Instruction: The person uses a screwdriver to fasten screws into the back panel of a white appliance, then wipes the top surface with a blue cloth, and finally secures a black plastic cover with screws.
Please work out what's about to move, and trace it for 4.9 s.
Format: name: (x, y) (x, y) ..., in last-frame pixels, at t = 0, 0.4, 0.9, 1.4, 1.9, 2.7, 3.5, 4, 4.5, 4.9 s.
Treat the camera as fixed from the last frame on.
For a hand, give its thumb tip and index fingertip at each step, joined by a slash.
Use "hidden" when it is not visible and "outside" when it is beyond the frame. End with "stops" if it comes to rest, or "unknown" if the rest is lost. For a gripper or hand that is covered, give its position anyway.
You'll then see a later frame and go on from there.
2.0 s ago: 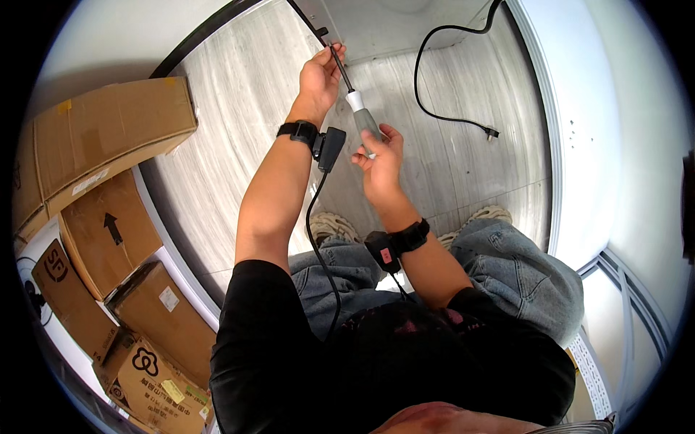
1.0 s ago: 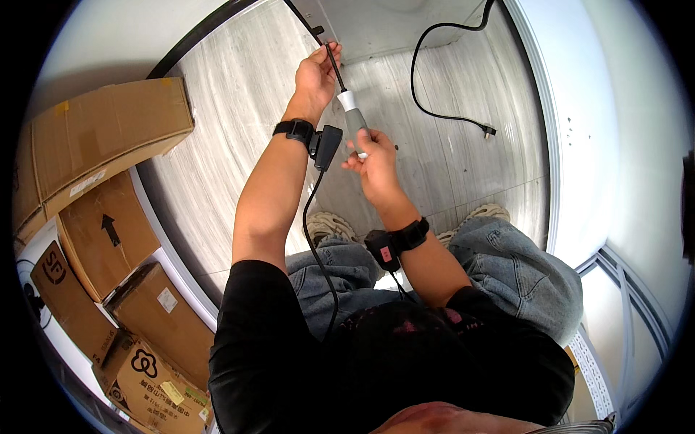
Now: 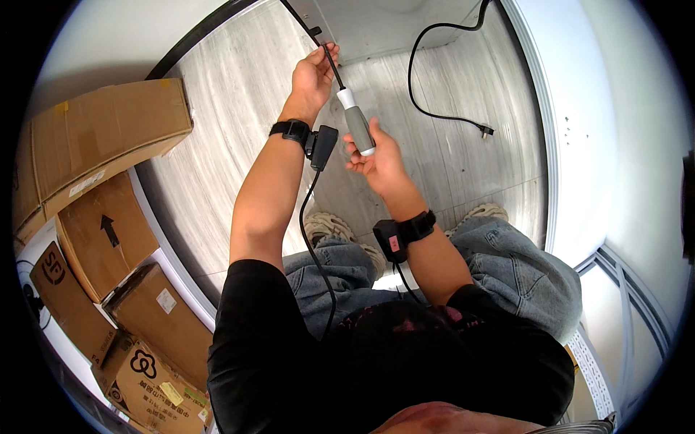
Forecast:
gray and white screwdriver: (346, 99) (346, 99) (350, 98) (385, 89) (526, 60) (580, 187) (570, 151) (505, 97) (514, 106) (519, 99)
small silver screw: hidden hidden hidden hidden hidden (552, 114) (503, 77) (456, 51) (468, 52) (466, 50)
left hand: (318, 48)/(332, 44) (317, 48)/(329, 44) (316, 47)/(328, 45) (317, 52)/(327, 50) (439, 72)/(440, 77) (549, 115)/(553, 111) (534, 101)/(533, 103) (451, 43)/(458, 45) (461, 45)/(468, 49) (461, 45)/(467, 48)
right hand: (368, 118)/(354, 134) (367, 114)/(352, 129) (377, 115)/(352, 130) (417, 106)/(404, 120) (577, 68)/(579, 74) (582, 205)/(578, 203) (576, 173)/(575, 165) (521, 118)/(521, 112) (527, 127)/(527, 122) (531, 123)/(536, 116)

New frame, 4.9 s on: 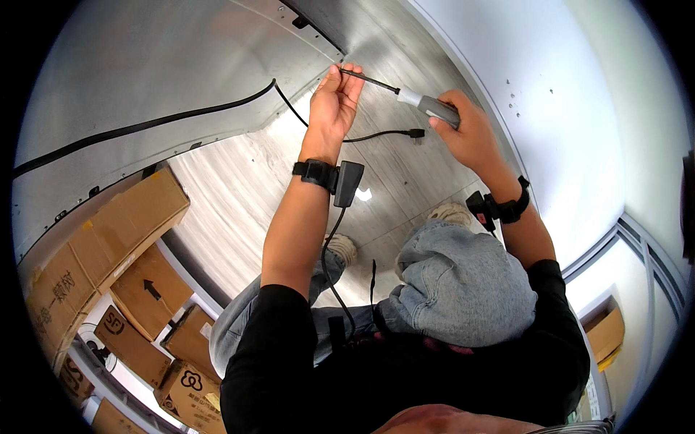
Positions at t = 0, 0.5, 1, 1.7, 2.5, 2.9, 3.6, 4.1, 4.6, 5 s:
gray and white screwdriver: (409, 98) (375, 85) (364, 85) (357, 84) stops
small silver screw: (339, 69) (327, 46) (323, 38) (316, 34) stops
left hand: (331, 68)/(340, 67) (321, 44)/(331, 43) (318, 39)/(324, 34) stops
right hand: (436, 120)/(443, 106) (389, 114)/(403, 99) (374, 118)/(387, 107) (367, 109)/(379, 101) (366, 99)/(373, 103) (365, 96)/(369, 105) (363, 99)/(370, 103) (359, 99)/(374, 97) (359, 92)/(369, 97) (362, 91)/(368, 94)

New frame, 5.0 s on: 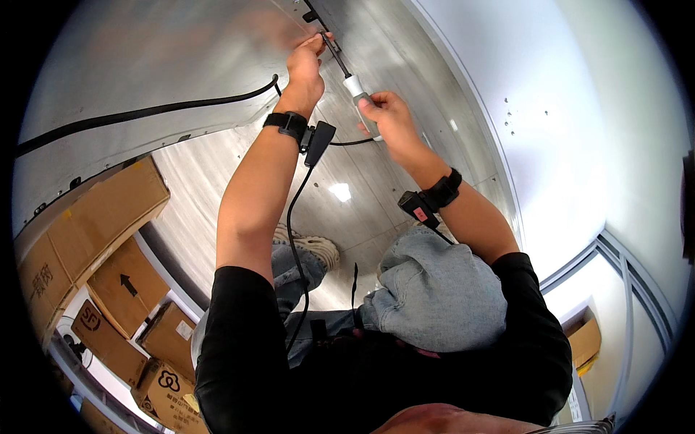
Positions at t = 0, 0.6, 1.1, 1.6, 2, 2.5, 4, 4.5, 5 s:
gray and white screwdriver: (354, 86) (357, 84) (357, 83) (357, 81) (357, 82) (356, 82) (540, 173) (459, 141) (420, 114)
small silver screw: hidden hidden hidden hidden hidden hidden hidden (400, 85) (352, 81)
left hand: (321, 37)/(329, 34) (330, 44)/(345, 44) (336, 45)/(351, 49) (339, 46)/(353, 50) (338, 46)/(352, 50) (336, 45)/(350, 46) (500, 107)/(497, 102) (391, 80)/(401, 83) (346, 78)/(356, 78)
right hand: (361, 96)/(366, 99) (363, 95)/(367, 103) (377, 94)/(361, 110) (372, 94)/(369, 103) (360, 106)/(377, 93) (355, 112)/(373, 88) (527, 195)/(540, 184) (469, 167)/(474, 145) (449, 138)/(444, 116)

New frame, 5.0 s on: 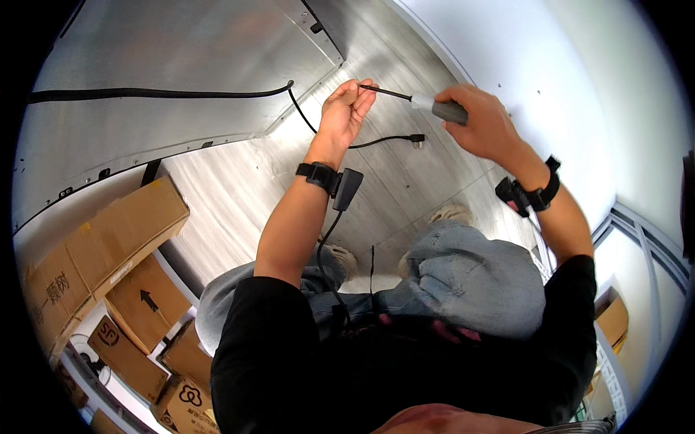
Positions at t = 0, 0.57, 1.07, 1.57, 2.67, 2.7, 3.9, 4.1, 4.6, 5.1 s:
gray and white screwdriver: (422, 103) (361, 100) (362, 129) (375, 105) (371, 99) stops
small silver screw: (358, 85) (336, 96) (333, 97) (344, 68) (342, 63) stops
left hand: (352, 83)/(361, 82) (333, 96)/(342, 94) (329, 95)/(335, 97) (338, 66)/(345, 68) (337, 62)/(343, 62) stops
right hand: (451, 122)/(444, 101) (389, 111)/(378, 104) (374, 148)/(381, 132) (381, 123)/(392, 115) (375, 116)/(388, 111) (375, 116)/(388, 111) (384, 110)/(391, 115) stops

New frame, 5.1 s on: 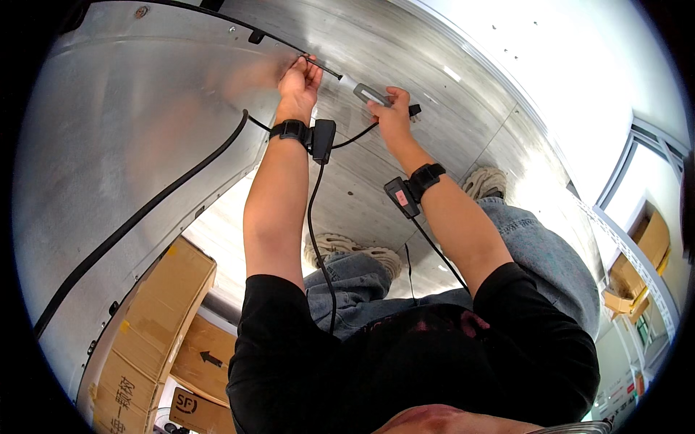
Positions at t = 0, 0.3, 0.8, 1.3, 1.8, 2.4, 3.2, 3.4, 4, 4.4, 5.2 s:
gray and white screwdriver: (349, 84) (348, 81) (347, 84) (346, 85) (344, 86) (345, 85) (343, 87) (344, 84) (424, 54) (543, 81) (410, 73)
left hand: (300, 59)/(307, 55) (299, 58)/(305, 56) (300, 58)/(306, 56) (300, 58)/(306, 56) (300, 59)/(304, 56) (301, 58)/(306, 56) (302, 61)/(305, 58) (304, 65)/(307, 60) (384, 28)/(384, 24) (492, 51)/(492, 41) (305, 52)/(312, 48)
right hand: (376, 89)/(381, 94) (377, 88)/(385, 91) (371, 94)/(383, 91) (372, 88)/(372, 96) (368, 100)/(371, 103) (367, 92)/(369, 102) (360, 101)/(364, 103) (361, 100)/(370, 98) (446, 81)/(444, 74) (544, 110)/(546, 105) (451, 90)/(437, 69)

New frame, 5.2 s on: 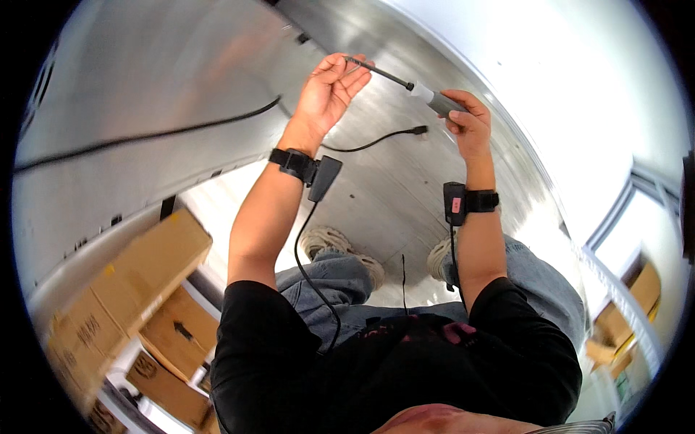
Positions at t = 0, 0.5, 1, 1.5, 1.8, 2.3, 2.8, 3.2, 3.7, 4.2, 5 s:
gray and white screwdriver: (422, 93) (350, 109) (301, 152) (306, 168) (310, 170) (310, 165) (314, 164) (316, 165) (321, 168) (314, 179) (306, 178)
small silver screw: (346, 59) (271, 140) (268, 172) (279, 166) (281, 173) (279, 170) (281, 169) (280, 170) (286, 161) (278, 154) (274, 152)
left hand: (340, 60)/(346, 57) (266, 142)/(266, 139) (265, 175)/(267, 169) (275, 167)/(281, 161) (278, 172)/(280, 169) (278, 170)/(276, 169) (280, 169)/(279, 167) (280, 171)/(278, 168) (283, 164)/(287, 158) (274, 157)/(279, 153) (270, 153)/(276, 150)
right hand: (454, 112)/(445, 93) (388, 103)/(368, 88) (329, 142)/(316, 133) (331, 168)/(323, 157) (333, 168)/(328, 159) (333, 163)/(326, 154) (333, 160)/(330, 153) (337, 153)/(336, 155) (340, 169)/(341, 162) (330, 193)/(335, 187) (323, 195)/(331, 189)

